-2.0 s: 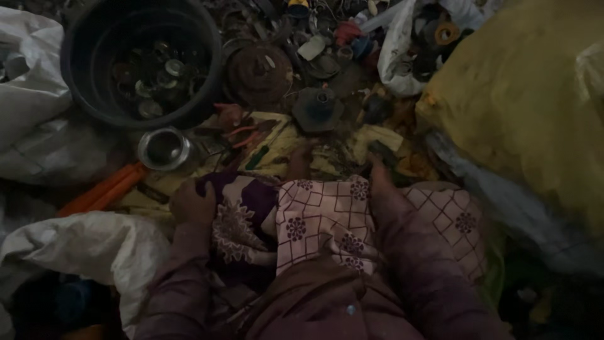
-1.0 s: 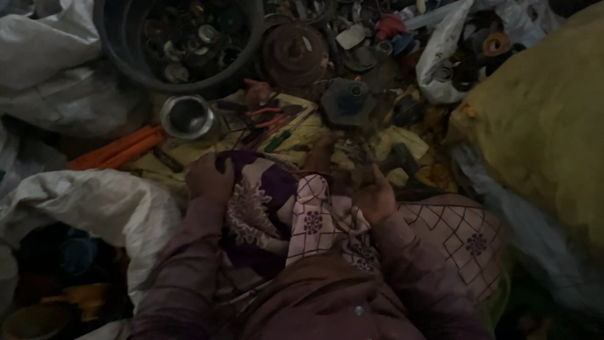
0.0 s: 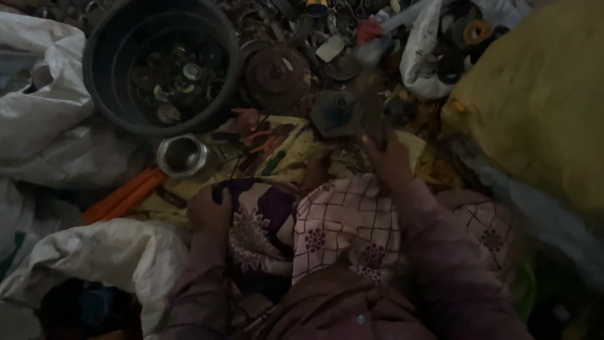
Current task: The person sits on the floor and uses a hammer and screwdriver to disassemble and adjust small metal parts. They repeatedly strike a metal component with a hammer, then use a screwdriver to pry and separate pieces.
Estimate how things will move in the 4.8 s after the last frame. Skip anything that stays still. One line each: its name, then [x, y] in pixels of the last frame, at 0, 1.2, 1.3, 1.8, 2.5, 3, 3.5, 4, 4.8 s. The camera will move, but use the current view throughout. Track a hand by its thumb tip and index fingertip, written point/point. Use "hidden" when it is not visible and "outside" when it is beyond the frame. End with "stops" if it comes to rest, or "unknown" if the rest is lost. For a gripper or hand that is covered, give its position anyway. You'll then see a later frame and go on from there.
hammer with wooden handle: [370, 90] [422, 144] [425, 145] [435, 146] [432, 143] [429, 142] [421, 143] [413, 151] [378, 102]
blue plastic part with metal insert: [337, 109] [337, 109] [337, 109] [399, 171] [367, 109] [349, 113] [341, 108] stops
left hand: [227, 190]/[214, 190] [258, 178]/[248, 164] [308, 163]/[304, 165] [380, 173]/[374, 174] [338, 129]/[334, 125] [324, 127]/[321, 111] [336, 123]/[323, 96] [335, 126]/[322, 95] [339, 129]/[320, 103]
right hand: [364, 141]/[382, 129] [441, 142]/[431, 143] [446, 138]/[439, 143] [448, 144]/[450, 151] [446, 141]/[440, 143] [439, 141]/[436, 141] [433, 146]/[431, 146] [427, 152]/[417, 156] [372, 150]/[391, 131]

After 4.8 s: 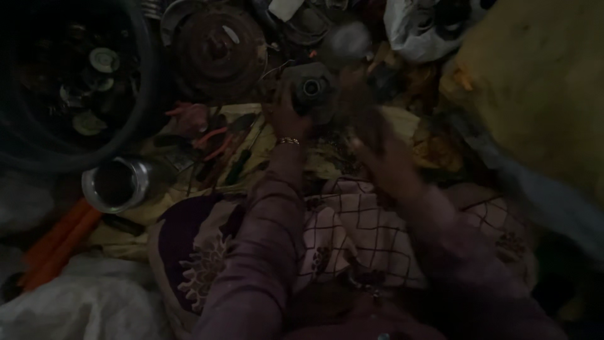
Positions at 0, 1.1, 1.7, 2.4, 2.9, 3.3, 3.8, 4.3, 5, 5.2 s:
hammer with wooden handle: [357, 85] [323, 100] [395, 58] [501, 17] [477, 16] [343, 77] [331, 98] [525, 48] [395, 70] [322, 90]
right hand: [354, 146]/[376, 115] [338, 152]/[350, 157] [383, 135]/[389, 143] [440, 93]/[424, 111] [432, 105]/[412, 118] [345, 124]/[371, 145] [339, 133]/[366, 149] [424, 98]/[408, 119] [352, 112]/[358, 123] [341, 137]/[360, 150]

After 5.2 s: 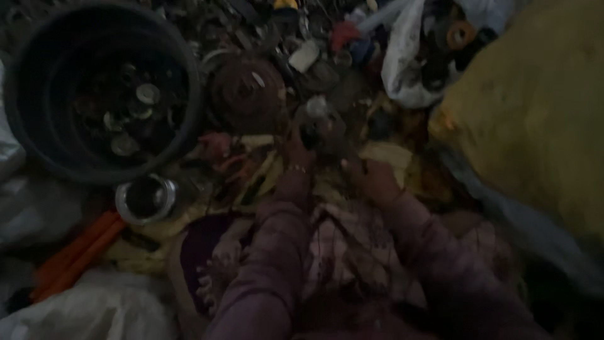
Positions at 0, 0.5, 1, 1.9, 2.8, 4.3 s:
hammer with wooden handle: [328, 130] [331, 135] [392, 184] [388, 174] stops
blue plastic part with metal insert: [311, 130] [311, 131] [309, 127] [337, 183] stops
left hand: [315, 145]/[297, 115] [316, 147]/[293, 118] [311, 140]/[286, 111] [346, 273]/[300, 275] [325, 292]/[271, 275] [295, 239]/[278, 211]
right hand: [344, 169]/[361, 182] [344, 158]/[350, 161] [397, 181]/[382, 182] [383, 163]/[374, 175] [383, 166]/[377, 180] [383, 167]/[375, 175]

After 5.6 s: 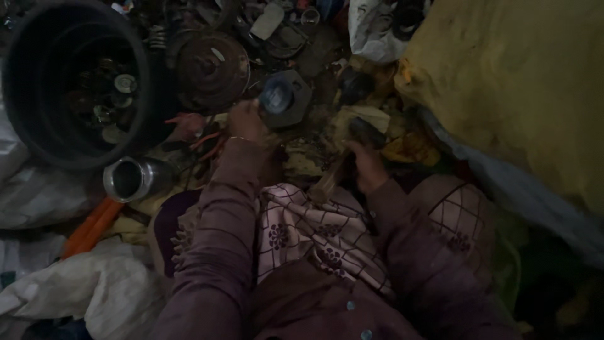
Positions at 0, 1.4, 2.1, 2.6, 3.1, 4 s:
left hand: [256, 105]/[255, 116] [273, 97]/[266, 100] [279, 114]/[278, 109] [258, 100]/[269, 106] [231, 138]/[226, 133] [197, 142]/[195, 129]
right hand: [346, 138]/[364, 140] [346, 136]/[354, 138] [347, 139]/[372, 140] [346, 138]/[369, 139] [346, 137]/[350, 139] [354, 132]/[361, 127]

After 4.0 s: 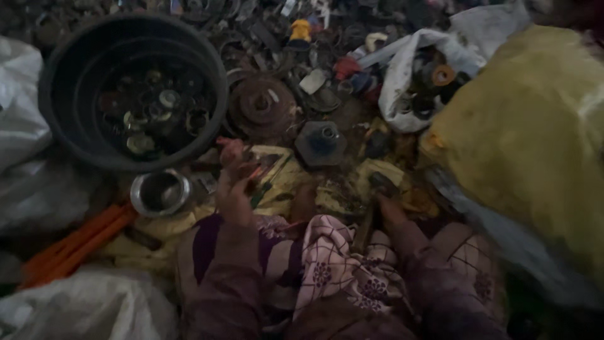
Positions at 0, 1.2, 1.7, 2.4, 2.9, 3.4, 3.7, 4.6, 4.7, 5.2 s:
hammer with wooden handle: [374, 201] [376, 210] [376, 210] [376, 210] [376, 210] [376, 210] [377, 211] [396, 147] [395, 140] [384, 148]
blue plastic part with metal insert: [323, 140] [323, 140] [323, 140] [323, 140] [355, 115] [373, 102] stops
red plastic part with metal disc: [346, 68] hidden hidden [310, 161] [302, 169] [300, 144] [309, 156] [327, 165] [323, 165] [319, 166]
left hand: [241, 170]/[243, 157] [307, 178]/[301, 180] [308, 175]/[307, 178] [272, 152]/[293, 150] [275, 158]/[289, 157] [298, 153]/[290, 135] [318, 163]/[300, 136] [321, 181]/[307, 159] [320, 181]/[309, 175] [318, 179]/[311, 185]

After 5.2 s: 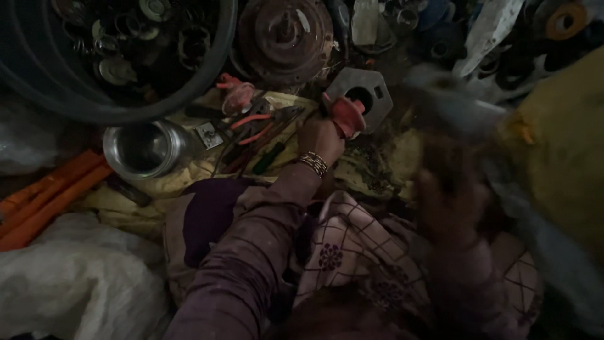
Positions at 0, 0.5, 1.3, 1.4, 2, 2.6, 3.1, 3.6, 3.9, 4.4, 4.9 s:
hammer with wooden handle: [451, 137] [407, 135] outside [482, 146] [510, 147] [519, 139] [554, 132] [409, 165] [402, 173] [384, 177] [383, 180]
red plastic part with metal disc: [345, 116] [346, 114] [348, 111] [348, 112] [347, 112] [346, 111] [343, 113] [328, 115] [315, 118] hidden hidden
left hand: [342, 136]/[332, 142] [340, 134]/[330, 144] [341, 126]/[333, 139] [339, 125]/[330, 137] [342, 121]/[334, 134] [340, 121]/[335, 135] [340, 130]/[329, 131] [334, 131]/[321, 122] [327, 134]/[313, 111] [356, 78]/[341, 68] [382, 40]/[389, 30]
right hand: [422, 176]/[439, 149] [399, 172]/[416, 140] [492, 183]/[486, 171] [425, 158]/[424, 155] [432, 157]/[434, 152] [444, 160]/[436, 159] [476, 167]/[458, 174] [400, 178]/[408, 191] [410, 145]/[414, 155] [400, 143]/[396, 148] [394, 145]/[389, 150]

